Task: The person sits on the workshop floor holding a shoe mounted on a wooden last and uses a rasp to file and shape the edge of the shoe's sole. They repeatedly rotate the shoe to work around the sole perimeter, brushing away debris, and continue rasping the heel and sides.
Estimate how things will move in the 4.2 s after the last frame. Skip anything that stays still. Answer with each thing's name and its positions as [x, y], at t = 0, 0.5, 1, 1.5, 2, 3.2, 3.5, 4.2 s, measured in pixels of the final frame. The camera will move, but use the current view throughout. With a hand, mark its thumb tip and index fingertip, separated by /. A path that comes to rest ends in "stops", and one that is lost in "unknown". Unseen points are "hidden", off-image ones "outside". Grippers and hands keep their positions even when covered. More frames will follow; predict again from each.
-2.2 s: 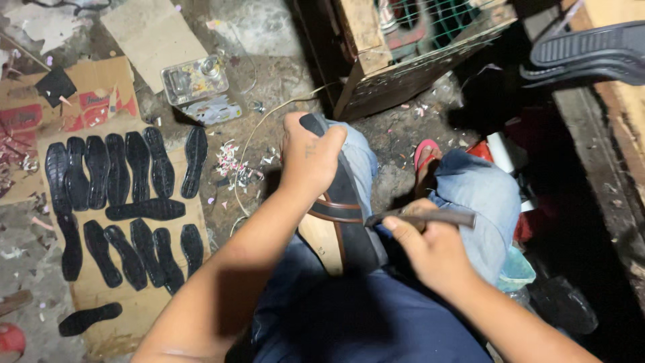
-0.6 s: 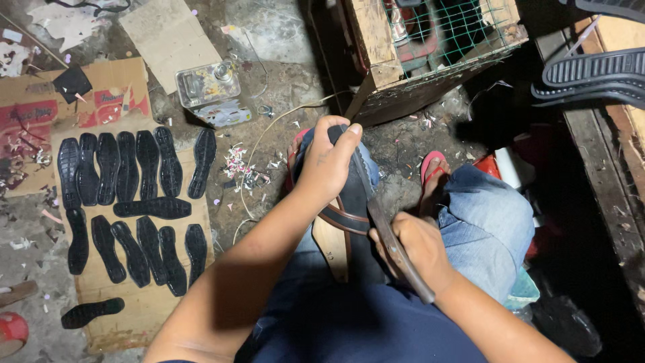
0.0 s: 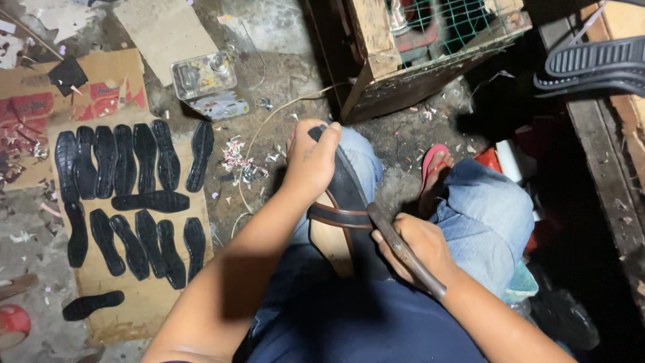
black shoe with brown-trimmed strap on a wooden last: [343, 208] [344, 203] [343, 202] [343, 203] [342, 205] [350, 201] [350, 198] [385, 262]
cobbler's hammer with wooden handle: [406, 252] [400, 234] [394, 229] [395, 232] [401, 244] [383, 178] [457, 206] [477, 324]
left hand: [335, 130]/[321, 127] [340, 124]/[322, 122] [340, 125]/[325, 122] [340, 124]/[325, 122] [340, 125]/[326, 122] [343, 121]/[330, 120] [340, 82]/[342, 90] [412, 95]/[412, 104]
right hand: [375, 237]/[396, 239] [368, 217]/[391, 223] [365, 209]/[387, 216] [367, 218]/[387, 222] [371, 225]/[389, 229] [359, 169]/[374, 166] [423, 196]/[427, 191] [424, 294]/[457, 288]

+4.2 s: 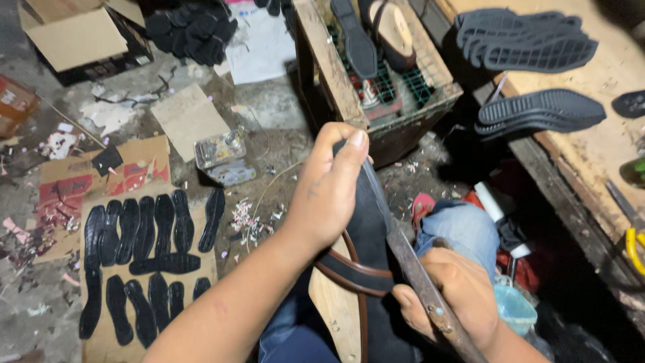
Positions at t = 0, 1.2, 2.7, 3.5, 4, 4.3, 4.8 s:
black shoe with brown-trimmed strap on a wooden last: [361, 262] [372, 259] [382, 269] [381, 270] [382, 268] [388, 266] [392, 269]
cobbler's hammer with wooden handle: [433, 300] [494, 248] [493, 273] [491, 307] [536, 286] [535, 272] [480, 261]
left hand: [360, 141]/[365, 148] [389, 144]/[384, 145] [405, 153]/[396, 154] [404, 154]/[399, 159] [383, 126]/[408, 166] [389, 125]/[410, 165] [400, 130]/[408, 164]
right hand: [393, 284]/[415, 274] [457, 248]/[451, 251] [442, 255]/[445, 249] [432, 284]/[457, 284] [462, 279]/[484, 281] [467, 253]/[475, 252] [425, 226]/[458, 227]

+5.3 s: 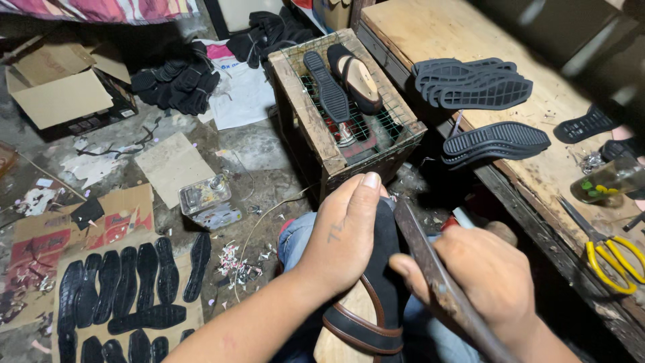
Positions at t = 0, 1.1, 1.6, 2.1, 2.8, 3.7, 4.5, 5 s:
black shoe with brown-trimmed strap on a wooden last: [370, 302] [352, 285] [327, 282] [327, 289] [332, 293] [338, 292] [331, 285] [339, 296]
cobbler's hammer with wooden handle: [443, 282] [475, 316] [390, 285] [387, 298] [396, 285] [459, 279] [457, 261] [447, 295]
left hand: [369, 181]/[383, 206] [346, 154]/[368, 192] [322, 166]/[354, 193] [334, 174]/[352, 205] [346, 181]/[362, 212] [360, 188]/[376, 222] [371, 199]/[374, 240] [384, 213]/[383, 253]
right hand: [398, 267]/[430, 261] [428, 306]/[445, 302] [356, 278]/[376, 266] [347, 286]/[373, 275] [362, 276]/[385, 267] [406, 278]/[415, 278] [422, 285]/[423, 258] [390, 288]/[411, 276]

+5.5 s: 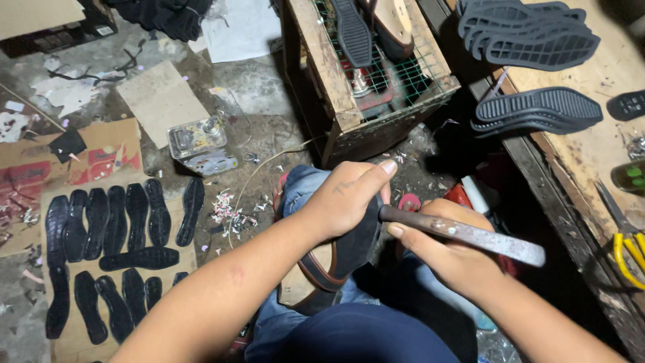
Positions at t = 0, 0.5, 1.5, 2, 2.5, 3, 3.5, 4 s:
black shoe with brown-trimmed strap on a wooden last: [335, 257] [328, 257] [322, 244] [357, 249] [343, 244] [355, 239] [360, 244] [369, 251]
cobbler's hammer with wooden handle: [456, 232] [431, 246] [397, 223] [481, 254] [476, 294] [485, 321] [473, 300] [471, 290]
left hand: [391, 164]/[385, 203] [377, 159]/[376, 197] [360, 161]/[354, 162] [392, 272]/[384, 219] [394, 279]/[399, 240] [425, 269]/[430, 240] [415, 275]/[435, 217] [427, 293]/[426, 216]
right hand: [399, 235]/[407, 236] [378, 241]/[386, 238] [353, 224]/[362, 208] [437, 260]/[440, 259] [415, 294]/[431, 297] [436, 299]/[458, 300] [423, 270]/[440, 269] [411, 306]/[442, 252]

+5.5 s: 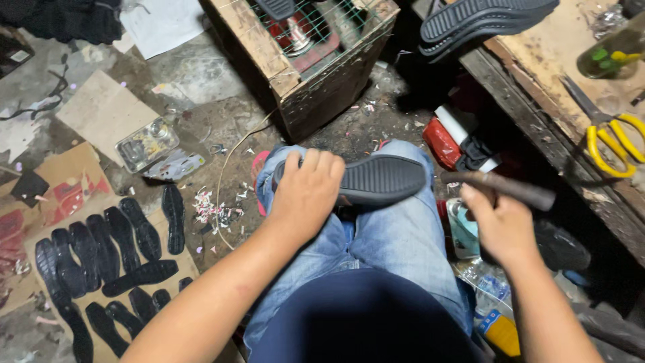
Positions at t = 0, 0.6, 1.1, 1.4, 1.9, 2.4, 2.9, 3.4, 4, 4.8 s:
black shoe with brown-trimmed strap on a wooden last: [353, 182] [358, 186] [355, 186] [359, 185] [358, 182] [357, 183] [353, 188] [349, 190] [382, 202] [328, 219]
cobbler's hammer with wooden handle: [496, 197] [499, 180] outside [430, 193] [372, 210] [370, 186] [553, 83] [547, 74] [563, 75] [563, 75]
left hand: [335, 181]/[334, 168] [338, 190]/[339, 166] [339, 189]/[339, 165] [343, 201]/[335, 159] [309, 177]/[302, 164] [297, 171]/[304, 167] [346, 203]/[322, 167] [368, 206]/[329, 155] [328, 173]/[319, 125] [344, 256]/[331, 199]
right hand: [467, 196]/[469, 186] [483, 207]/[481, 209] [559, 216]/[556, 197] [422, 218]/[430, 222] [387, 238]/[402, 232] [384, 224]/[389, 224] [536, 113]/[567, 93] [530, 98]/[566, 72] [538, 135]/[485, 133] [362, 249]/[355, 174]

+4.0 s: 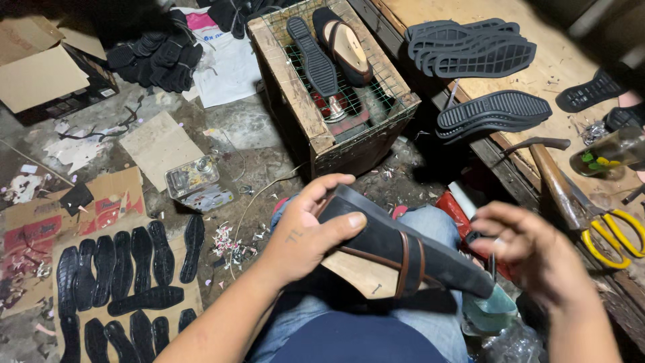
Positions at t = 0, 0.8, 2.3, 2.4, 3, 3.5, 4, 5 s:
black shoe with brown-trimmed strap on a wooden last: [398, 254] [351, 261] [354, 253] [350, 250] [281, 220] [296, 209] [299, 201] [306, 203]
cobbler's hammer with wooden handle: [550, 173] [550, 173] [550, 173] [550, 173] [545, 167] [476, 213] [386, 273] [367, 277]
left hand: [357, 222]/[352, 183] [362, 294]/[359, 241] [275, 221]/[310, 215] [265, 219]/[301, 206] [254, 229]/[289, 200] [284, 223]/[305, 209] [288, 217]/[308, 204] [302, 237]/[309, 226]
right hand: [539, 220]/[493, 212] [376, 295]/[376, 228] [400, 288]/[410, 211] [403, 290]/[416, 218] [508, 190]/[529, 177] [543, 186]/[544, 188] [365, 278]/[363, 249] [362, 279]/[338, 249]

